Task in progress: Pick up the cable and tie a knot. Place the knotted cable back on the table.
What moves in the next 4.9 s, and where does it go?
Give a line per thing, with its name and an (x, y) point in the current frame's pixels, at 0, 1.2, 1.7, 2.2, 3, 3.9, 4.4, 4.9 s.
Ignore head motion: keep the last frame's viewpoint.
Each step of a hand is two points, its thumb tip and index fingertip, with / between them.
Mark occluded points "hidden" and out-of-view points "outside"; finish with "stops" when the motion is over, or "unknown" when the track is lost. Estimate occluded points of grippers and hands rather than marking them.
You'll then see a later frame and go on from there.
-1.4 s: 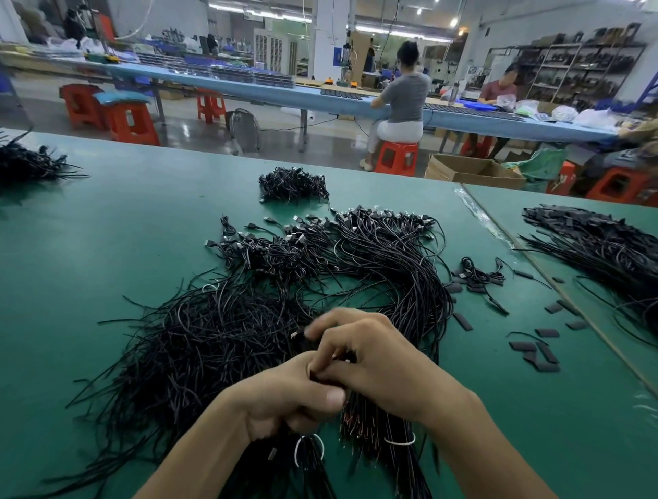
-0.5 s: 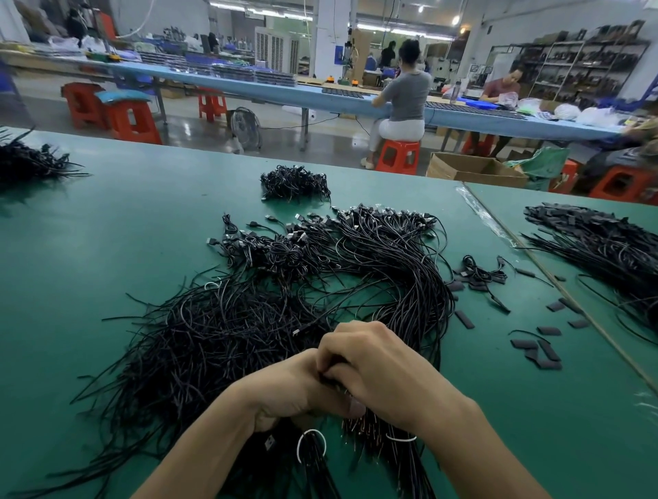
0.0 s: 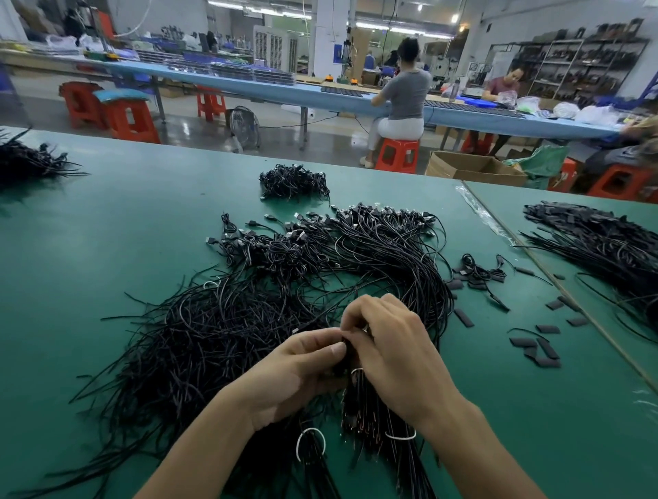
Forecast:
black USB cable: (347, 358) (366, 346) (334, 331) (337, 343) (337, 328) (271, 212) stops
black USB cable: hidden hidden hidden hidden hidden (349, 320) (344, 306) (362, 285)
left hand: (350, 350)/(366, 346) (367, 354)/(342, 315) (330, 336)/(336, 314) (348, 335)/(326, 308) (347, 338)/(342, 326) (324, 328)/(342, 316) (335, 285)/(327, 301) (316, 273)/(300, 291)
right hand: (345, 328)/(343, 332) (352, 321)/(376, 324) (334, 340)/(343, 338) (346, 337)/(350, 333) (340, 349)/(347, 344) (361, 333)/(367, 333) (364, 314)/(368, 332) (461, 313)/(469, 339)

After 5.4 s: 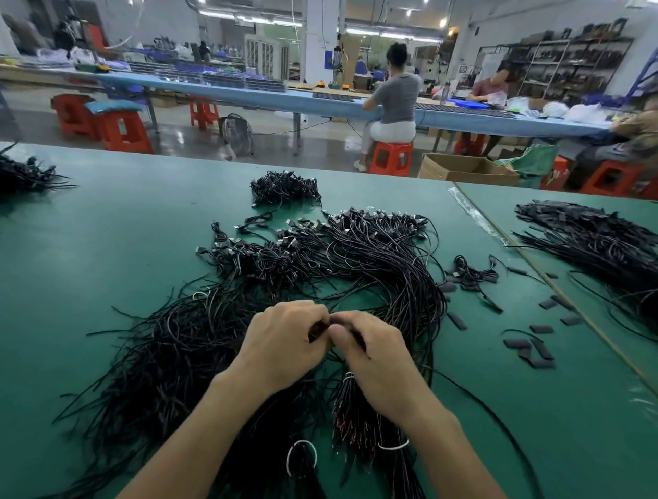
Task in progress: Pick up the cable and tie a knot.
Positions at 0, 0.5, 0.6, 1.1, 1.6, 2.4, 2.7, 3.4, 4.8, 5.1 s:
black USB cable: (324, 328) (307, 376) (307, 350) (340, 355) (313, 337) (320, 349) (336, 366) (334, 357) (331, 357) (334, 336)
left hand: (335, 327)/(316, 336) (343, 345)/(307, 389) (339, 309)/(318, 354) (346, 321)/(341, 378) (310, 282)/(343, 290) (322, 291)/(348, 297) (352, 321)/(350, 383) (347, 320)/(350, 348) (354, 360)/(368, 344) (332, 293)/(331, 349)
right hand: (331, 326)/(323, 314) (382, 307)/(370, 321) (356, 321)/(345, 339) (342, 330)/(344, 351) (327, 353)/(336, 385) (329, 359)/(332, 386) (338, 349)/(347, 356) (337, 340)/(350, 349) (341, 328)/(350, 336) (337, 329)/(339, 334)

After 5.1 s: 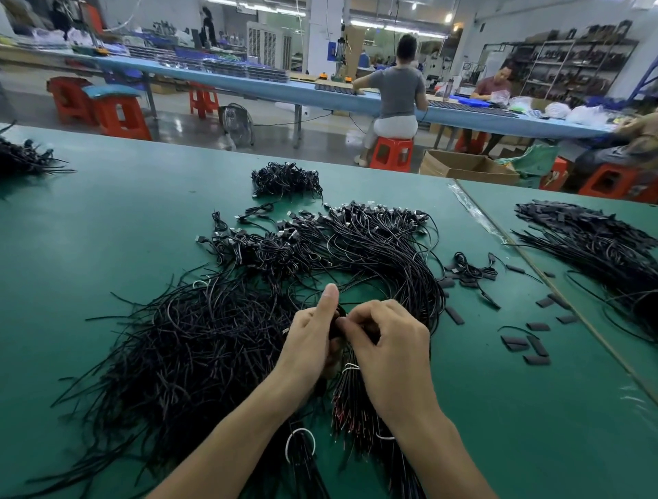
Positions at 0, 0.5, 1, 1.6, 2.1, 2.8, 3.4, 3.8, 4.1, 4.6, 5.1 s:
black USB cable: (337, 327) (336, 328) (322, 323) (274, 320) (278, 312) (312, 326) (316, 335) (309, 318) (314, 328) (321, 326) (306, 411)
black twist tie: hidden hidden hidden hidden hidden (334, 289) (308, 289) (335, 307) (331, 323) hidden hidden
left hand: (336, 285)/(334, 339) (334, 283)/(345, 339) (318, 283)/(328, 337) (262, 270)/(275, 311) (271, 273)/(282, 318) (328, 310)/(316, 319) (337, 313)/(356, 275) (316, 275)/(353, 268) (332, 298)/(357, 276) (321, 290)/(327, 335) (333, 353)/(326, 368)
right hand: (340, 320)/(342, 325) (338, 314)/(340, 316) (338, 323)/(334, 318) (320, 360)/(320, 356) (316, 365)/(310, 356) (353, 279)/(370, 271) (330, 295)/(330, 298) (313, 314)/(313, 316) (327, 318)/(324, 321) (330, 353)/(323, 354) (332, 372)/(322, 372)

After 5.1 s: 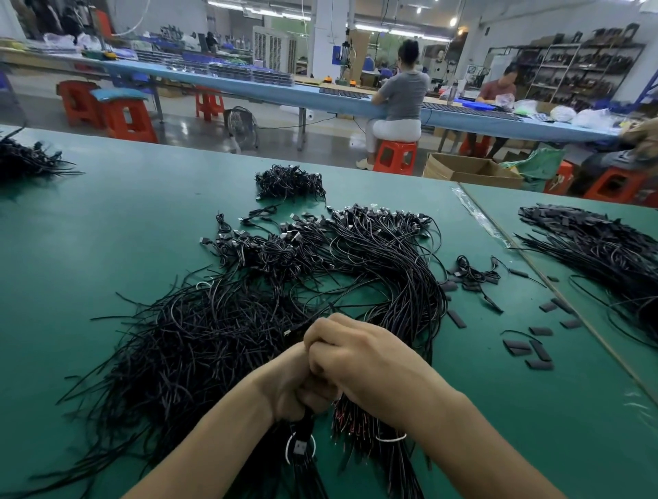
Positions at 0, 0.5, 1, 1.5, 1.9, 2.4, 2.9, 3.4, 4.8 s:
black USB cable: (306, 412) (303, 422) (300, 422) (302, 420) (326, 360) (335, 318) (352, 295) (363, 293) (338, 324)
black twist tie: hidden hidden hidden hidden hidden hidden (395, 275) (404, 311) (325, 343)
left hand: (334, 355)/(326, 369) (354, 380)/(368, 378) (364, 402)/(362, 380) (369, 388)/(365, 368) (331, 295)/(349, 349) (342, 289)/(360, 302) (351, 310)/(367, 311) (353, 307)/(363, 284) (351, 343)/(373, 365)
right hand: (332, 373)/(322, 373) (330, 363)/(326, 367) (335, 365)/(324, 366) (344, 360)/(325, 353) (336, 342)/(333, 342) (350, 322)/(342, 329) (359, 307)/(363, 312) (360, 309)/(377, 309) (347, 323)/(363, 327)

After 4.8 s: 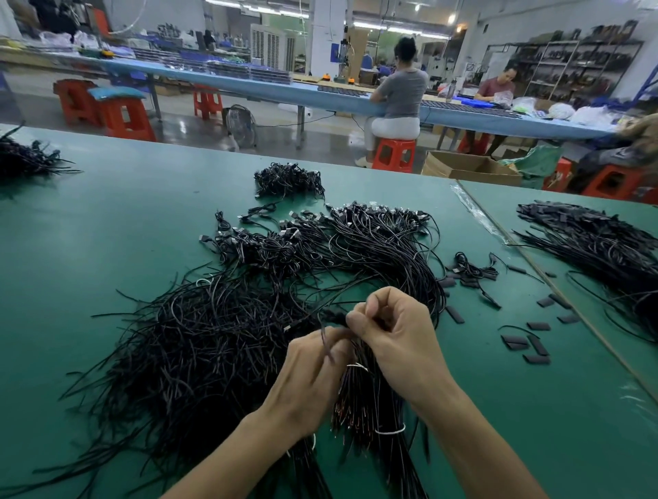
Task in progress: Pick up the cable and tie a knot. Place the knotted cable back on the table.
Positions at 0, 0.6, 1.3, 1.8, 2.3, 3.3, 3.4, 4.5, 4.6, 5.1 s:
black USB cable: (337, 319) (327, 344) (333, 331) (304, 228) hidden hidden hidden hidden hidden hidden
black USB cable: hidden hidden hidden hidden (337, 316) (356, 299) (346, 295) (337, 365) (328, 329) (327, 338)
black twist tie: (325, 337) (339, 325) hidden hidden hidden hidden hidden hidden hidden hidden
left hand: (351, 337)/(371, 359) (339, 313)/(342, 318) (336, 311)/(335, 319) (310, 242)/(297, 225) (322, 306)/(329, 301) (328, 302)/(290, 318) (315, 288)/(284, 311) (369, 300)/(387, 340) (338, 274)/(367, 298) (347, 301)/(345, 351)
right hand: (347, 318)/(362, 321) (344, 334)/(366, 338) (339, 339)/(360, 344) (349, 344)/(347, 343) (351, 326)/(362, 327) (433, 295)/(438, 329) (467, 313)/(469, 345) (337, 319)/(325, 336) (334, 337)/(324, 357) (342, 313)/(349, 322)

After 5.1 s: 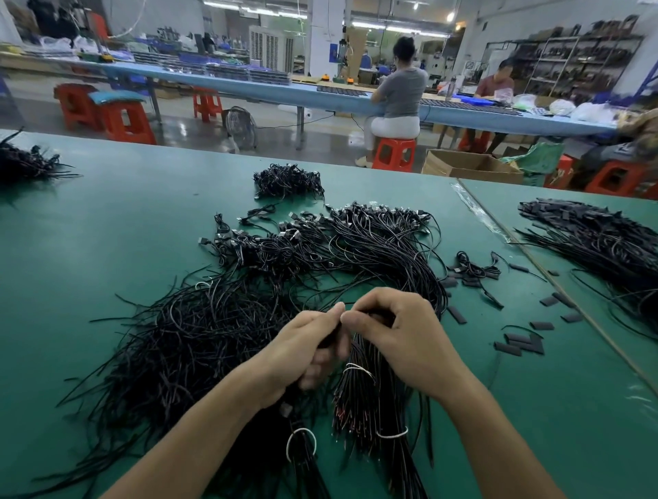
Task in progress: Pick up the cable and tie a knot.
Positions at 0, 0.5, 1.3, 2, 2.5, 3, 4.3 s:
black USB cable: (327, 342) (316, 328) (325, 331) (316, 377) (319, 374) (262, 316) (314, 321)
left hand: (346, 303)/(345, 355) (312, 261)/(350, 275) (323, 269)/(349, 272) (350, 318)/(312, 362) (340, 325)/(368, 362) (255, 275)/(258, 318) (317, 297)/(335, 318)
right hand: (342, 316)/(349, 325) (333, 339)/(331, 361) (331, 341)/(331, 366) (339, 340)/(348, 339) (323, 341)/(335, 343) (310, 342)/(306, 343) (326, 278)/(330, 279)

